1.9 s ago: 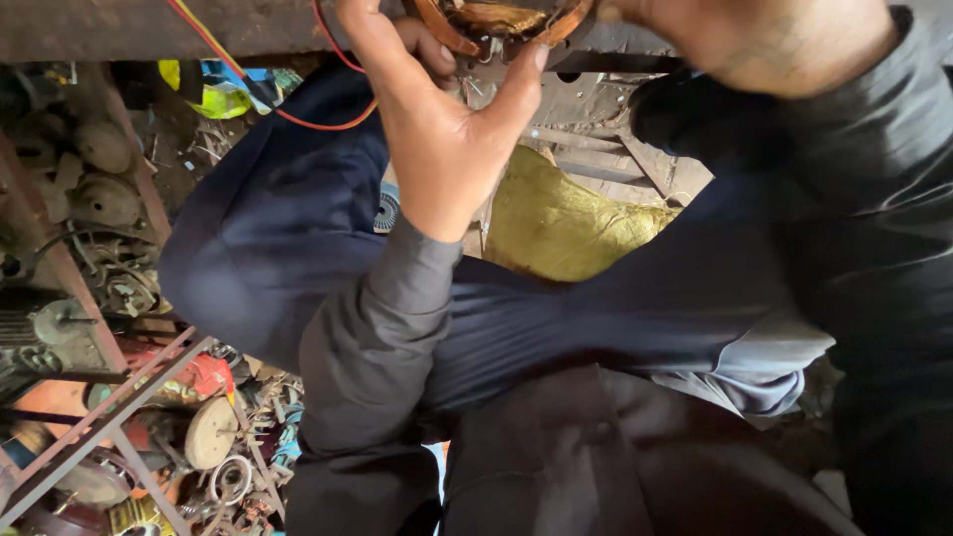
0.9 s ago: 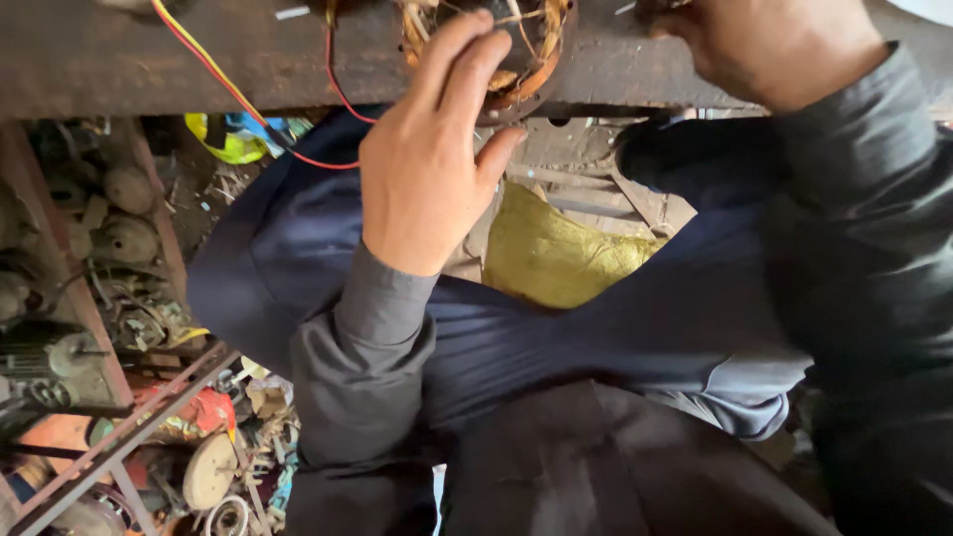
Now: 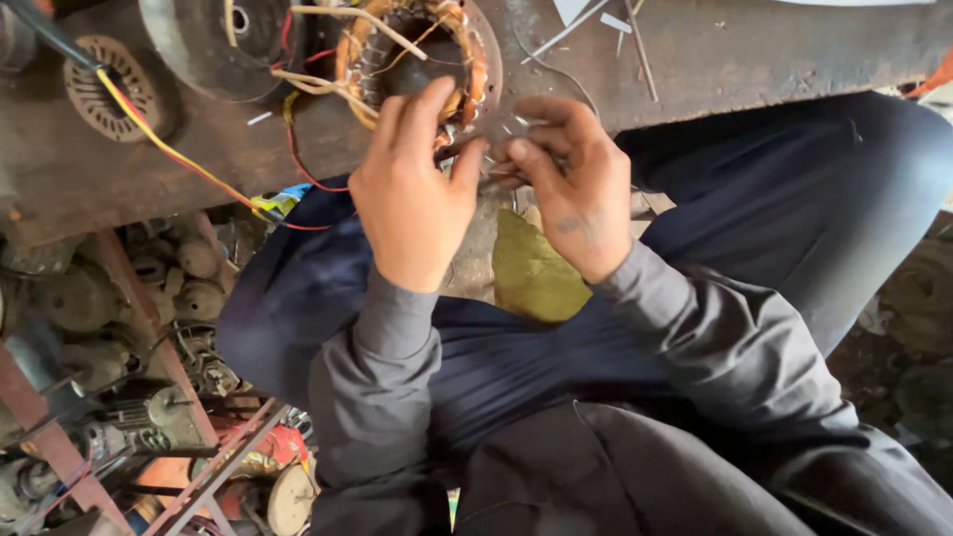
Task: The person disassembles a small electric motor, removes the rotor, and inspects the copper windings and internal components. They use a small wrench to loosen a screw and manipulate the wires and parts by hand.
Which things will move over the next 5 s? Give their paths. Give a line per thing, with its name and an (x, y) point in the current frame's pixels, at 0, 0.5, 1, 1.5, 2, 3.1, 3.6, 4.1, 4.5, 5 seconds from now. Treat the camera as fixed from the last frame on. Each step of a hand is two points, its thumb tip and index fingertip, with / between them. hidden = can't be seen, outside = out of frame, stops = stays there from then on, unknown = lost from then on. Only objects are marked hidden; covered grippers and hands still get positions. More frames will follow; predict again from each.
small open-end wrench: (506, 137) (496, 119) (504, 124) (525, 163) (537, 156) (490, 157) (489, 134) (481, 116) stops
thin grey wire: (563, 74) (579, 76) (567, 86) (601, 75) (630, 97) (603, 109) (608, 104) (616, 96) (610, 100) (632, 109)
left hand: (479, 138)/(446, 79) (487, 117)/(457, 72) (482, 117)/(449, 80) (461, 125)/(426, 90) (464, 130)/(432, 93) (469, 106)/(465, 85) (457, 110)/(448, 118) (467, 119)/(454, 80) (467, 119)/(453, 89) (467, 116)/(456, 89)
right hand: (522, 139)/(524, 109) (512, 125)/(502, 112) (509, 135)/(506, 99) (508, 172)/(475, 97) (517, 166)/(477, 102) (487, 164)/(488, 141) (495, 142)/(493, 130) (487, 116)/(488, 141) (486, 113)/(491, 135) (488, 117)/(501, 124)

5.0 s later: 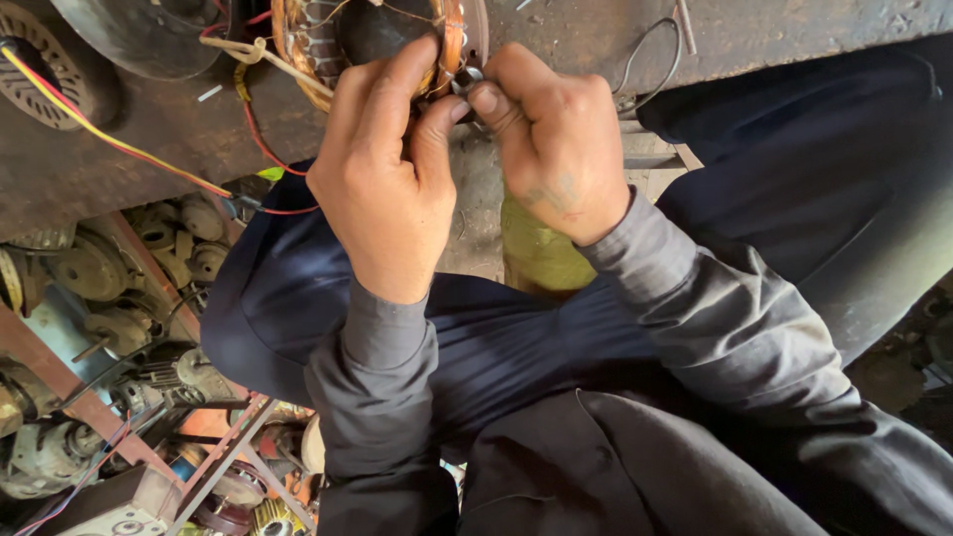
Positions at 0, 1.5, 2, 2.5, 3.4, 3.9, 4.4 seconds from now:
motor stator with copper windings: (378, 30) (373, 46) (370, 48) (364, 56) (364, 60) (361, 67) (368, 49)
thin grey wire: (664, 63) (655, 77) (641, 64) (652, 82) (641, 88) (641, 90) (657, 56)
left hand: (446, 88)/(427, 55) (436, 81)/(426, 53) (440, 80)/(428, 57) (442, 74)/(431, 59) (446, 81)/(431, 72) (450, 83)/(439, 77) (428, 85)/(419, 68)
right hand: (476, 84)/(492, 90) (470, 69)/(478, 67) (477, 78)/(480, 73) (475, 74)/(473, 58) (481, 82)/(475, 69) (471, 58)/(484, 74) (536, 23)/(516, 78)

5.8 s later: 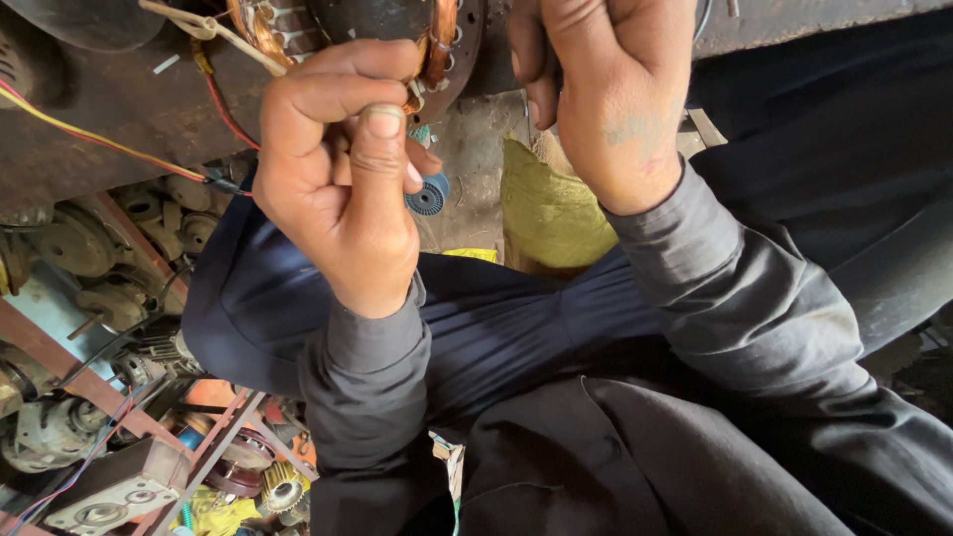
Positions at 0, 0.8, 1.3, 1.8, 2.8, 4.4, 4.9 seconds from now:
motor stator with copper windings: (365, 21) (363, 50) (378, 81) (336, 41) (358, 11) stops
thin grey wire: (704, 18) hidden hidden hidden outside outside hidden
left hand: (384, 96)/(389, 107) (340, 99)/(310, 93) (397, 112)/(379, 111) (413, 118)/(345, 82) (455, 126)/(395, 75) (459, 122)/(398, 68) (431, 105)/(385, 72)

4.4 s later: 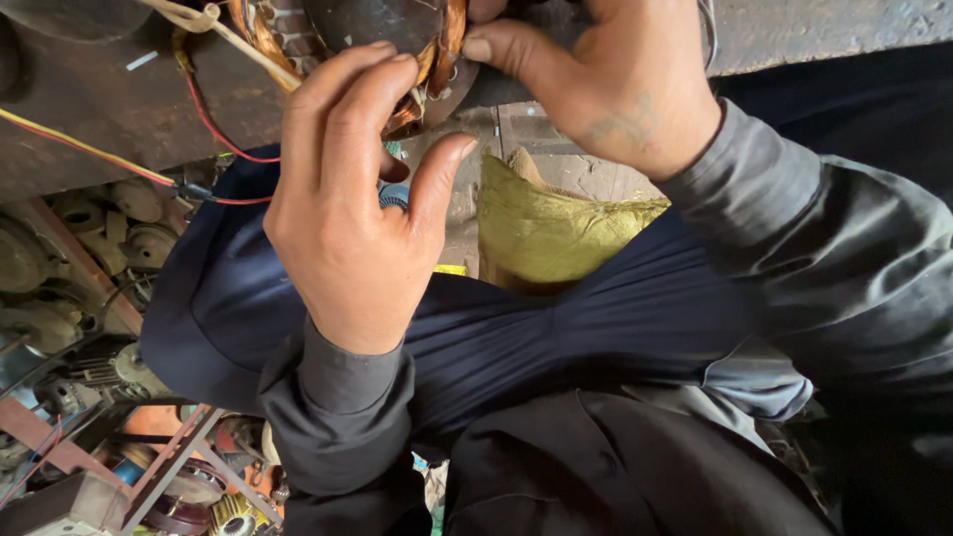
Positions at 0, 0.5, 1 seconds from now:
left hand: (459, 138)/(406, 82) (431, 120)/(391, 84) (393, 101)/(369, 116)

